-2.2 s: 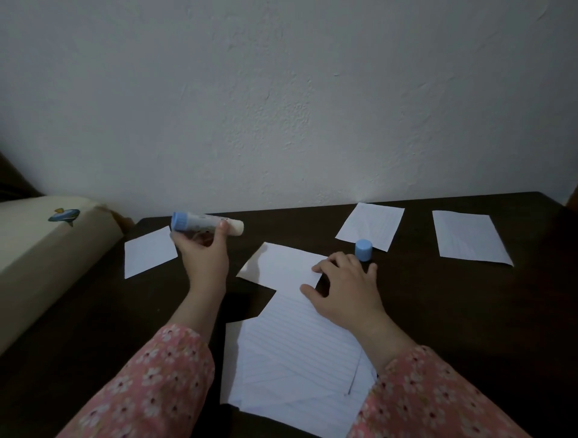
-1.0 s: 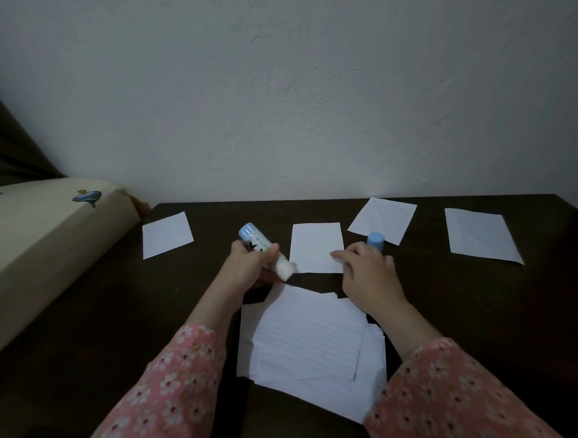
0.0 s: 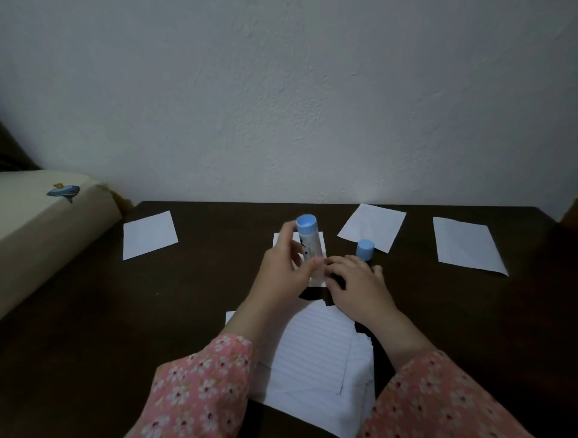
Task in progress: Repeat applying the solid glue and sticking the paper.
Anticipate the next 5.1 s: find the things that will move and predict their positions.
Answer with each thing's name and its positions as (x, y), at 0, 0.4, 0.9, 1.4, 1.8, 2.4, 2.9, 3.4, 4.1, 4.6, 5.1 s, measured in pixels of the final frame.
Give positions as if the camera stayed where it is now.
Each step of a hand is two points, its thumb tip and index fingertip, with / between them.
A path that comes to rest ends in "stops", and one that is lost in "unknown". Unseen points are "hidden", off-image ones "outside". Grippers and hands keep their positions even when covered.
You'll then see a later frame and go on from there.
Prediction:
white and blue glue stick: (312, 246) (301, 252) (268, 250) (273, 215) (317, 215) (289, 217) (241, 204) (234, 235) (240, 236) stops
blue glue cap: (365, 249) (365, 249) (365, 249) (365, 249) (365, 249) (365, 249) (365, 249) (365, 249) (381, 251) (394, 252) (403, 249)
left hand: (321, 256)/(308, 221) (307, 262)/(300, 224) (278, 260)/(267, 226) (285, 218)/(260, 198) (325, 222)/(313, 202) (295, 225)/(286, 201) (249, 198)/(234, 184) (244, 234)/(235, 234) (243, 223)/(226, 221) (302, 275)/(291, 260) (282, 279)/(280, 258)
right hand: (326, 274)/(318, 265) (326, 276)/(317, 265) (327, 274)/(318, 264) (320, 252)/(321, 234) (316, 263)/(318, 250) (317, 262)/(321, 246) (317, 263)/(320, 247) (316, 263)/(324, 247) (322, 252)/(334, 240) (389, 253)/(397, 232) (353, 247)/(350, 236)

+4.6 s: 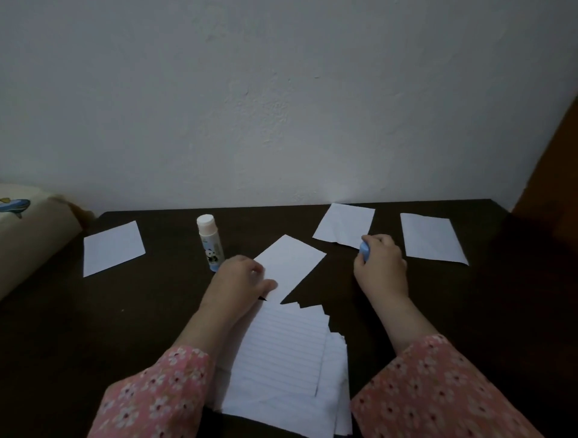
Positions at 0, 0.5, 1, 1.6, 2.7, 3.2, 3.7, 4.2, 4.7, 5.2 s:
small white paper piece: (284, 267) (277, 269) (274, 270) (277, 272) (279, 289) (279, 289) hidden hidden hidden hidden
small white paper piece: (345, 225) (338, 233) (347, 239) (308, 233) (267, 264) (267, 268) (271, 272) (290, 271) stops
left hand: (276, 279)/(265, 264) (256, 284)/(253, 263) (249, 287)/(249, 267) (253, 273)/(253, 260) (236, 262)/(236, 258) (237, 265)/(235, 259) (244, 266)/(244, 262) (288, 263)/(292, 243) (285, 264)/(273, 243) (283, 274)/(283, 251)
right hand: (360, 251)/(367, 230) (326, 247)/(322, 236) (334, 254)/(333, 240) (303, 242)/(300, 237) (303, 255)/(300, 248) (300, 261)/(299, 250) (287, 273)/(279, 257) (293, 278)/(288, 249) (293, 278)/(305, 248) (290, 278)/(294, 250)

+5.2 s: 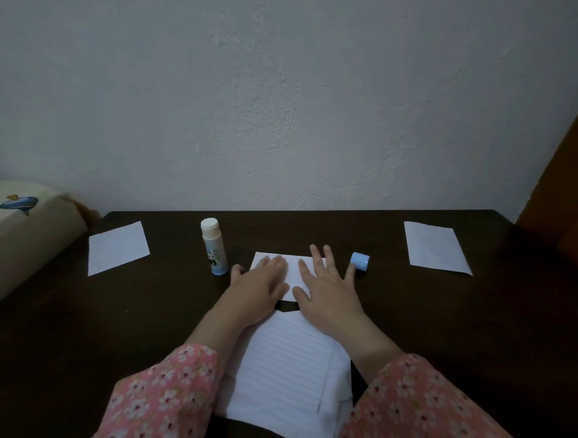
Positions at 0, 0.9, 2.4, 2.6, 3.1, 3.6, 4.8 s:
white and blue glue stick: (214, 247) (214, 247) (204, 296) (202, 297) (141, 244) (160, 248) (217, 241)
small white paper piece: (291, 276) (283, 278) (260, 321) (263, 313) (278, 338) stops
small white paper piece: (117, 247) (117, 247) (117, 247) (117, 247) (111, 248) (167, 249) (258, 273)
left hand: (286, 279)/(287, 256) (219, 256)/(199, 255) (228, 336)/(209, 302) (227, 335)/(210, 302) (154, 256)/(130, 257) (172, 264)/(150, 260) (234, 262)/(221, 244)
right hand: (293, 283)/(298, 255) (300, 275)/(313, 250) (254, 382)/(258, 311) (255, 365)/(261, 301) (219, 305)/(228, 279) (215, 313)/(223, 287) (277, 279)/(273, 267)

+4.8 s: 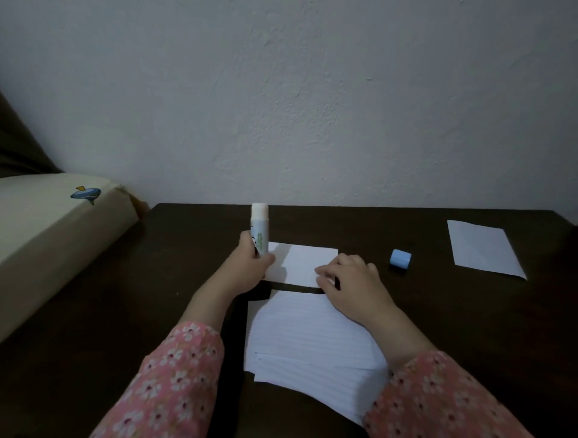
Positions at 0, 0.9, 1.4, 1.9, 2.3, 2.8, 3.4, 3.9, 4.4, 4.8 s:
white and blue glue stick: (260, 233) (321, 254) (302, 251) (267, 242) (224, 232) (329, 227) (294, 221) (239, 220) (283, 237) (301, 242)
small white paper piece: (298, 266) (304, 264) (304, 264) (304, 264) (304, 264) (304, 264) (304, 264) (306, 261) (314, 261) (330, 257)
left hand: (276, 253)/(263, 236) (332, 261)/(324, 227) (313, 259)/(306, 224) (276, 248)/(269, 216) (231, 224)/(195, 232) (338, 231)/(325, 212) (302, 229)/(297, 205) (252, 215)/(210, 210) (297, 237)/(272, 220) (317, 244)/(293, 224)
right hand: (318, 272)/(313, 261) (332, 283)/(329, 267) (332, 282)/(327, 266) (332, 282)/(328, 264) (332, 282)/(328, 265) (332, 283)/(327, 268) (332, 281)/(328, 261) (325, 282)/(327, 263) (335, 272)/(339, 254) (335, 262)/(345, 257)

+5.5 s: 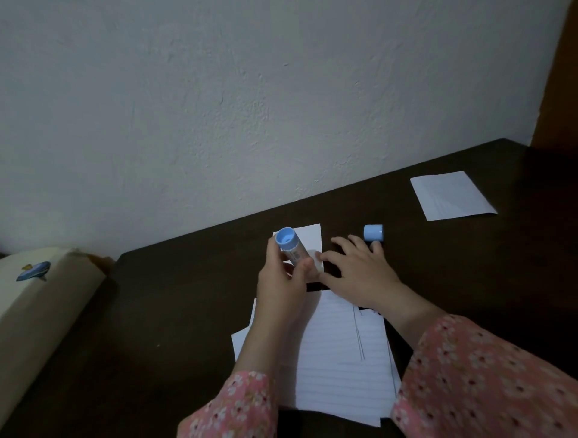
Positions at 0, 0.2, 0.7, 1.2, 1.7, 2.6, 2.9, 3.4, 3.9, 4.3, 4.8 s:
white and blue glue stick: (297, 253) (293, 251) (248, 257) (253, 248) (254, 248) (275, 248) (295, 250) (306, 258) (269, 265) (211, 254) (237, 258)
small white paper piece: (300, 253) (300, 253) (300, 253) (298, 257) (294, 258) (301, 255) (300, 263) (296, 265) (296, 265) (296, 265) (307, 259)
left hand: (310, 259)/(285, 232) (303, 258)/(286, 229) (259, 259)/(236, 236) (269, 249)/(245, 230) (270, 249)/(246, 231) (289, 248)/(267, 227) (308, 254)/(293, 228) (318, 266)/(309, 234) (282, 272)/(275, 241) (213, 251)/(209, 245) (241, 270)/(242, 261)
right hand: (317, 268)/(315, 248) (317, 270)/(314, 249) (314, 272)/(316, 250) (312, 264)/(308, 252) (332, 259)/(310, 233) (311, 258)/(313, 243) (324, 268)/(312, 257) (323, 275)/(316, 262) (327, 276)/(314, 261) (328, 276)/(314, 261) (343, 257)/(327, 249)

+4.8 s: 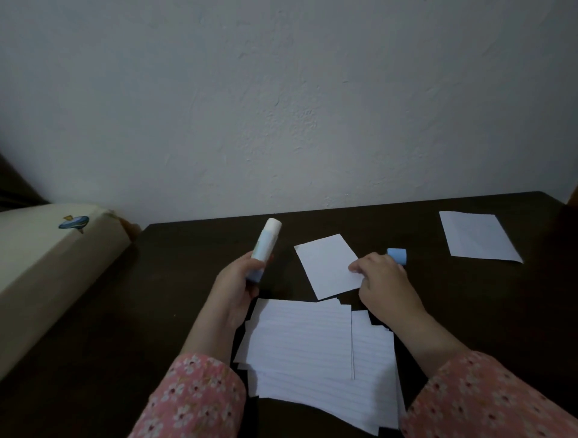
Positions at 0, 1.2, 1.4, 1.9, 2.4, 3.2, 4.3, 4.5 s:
small white paper piece: (330, 266) (332, 269) (328, 267) (335, 264) (347, 273) (345, 291) hidden hidden
small white paper piece: (478, 237) (478, 237) (484, 235) (454, 242) (359, 228) (342, 261) (345, 269) (345, 271)
left hand: (266, 263)/(267, 255) (333, 270)/(322, 254) (336, 280)/(320, 261) (350, 276)/(330, 260) (310, 244)/(312, 244) (315, 265)/(306, 242) (333, 256)/(322, 233) (339, 266)/(340, 253)
right hand: (363, 272)/(348, 261) (398, 235)/(395, 233) (450, 249)/(459, 234) (452, 252)/(464, 239) (381, 239)/(377, 220) (376, 259)/(384, 246) (352, 257)/(350, 240) (345, 271)/(339, 252)

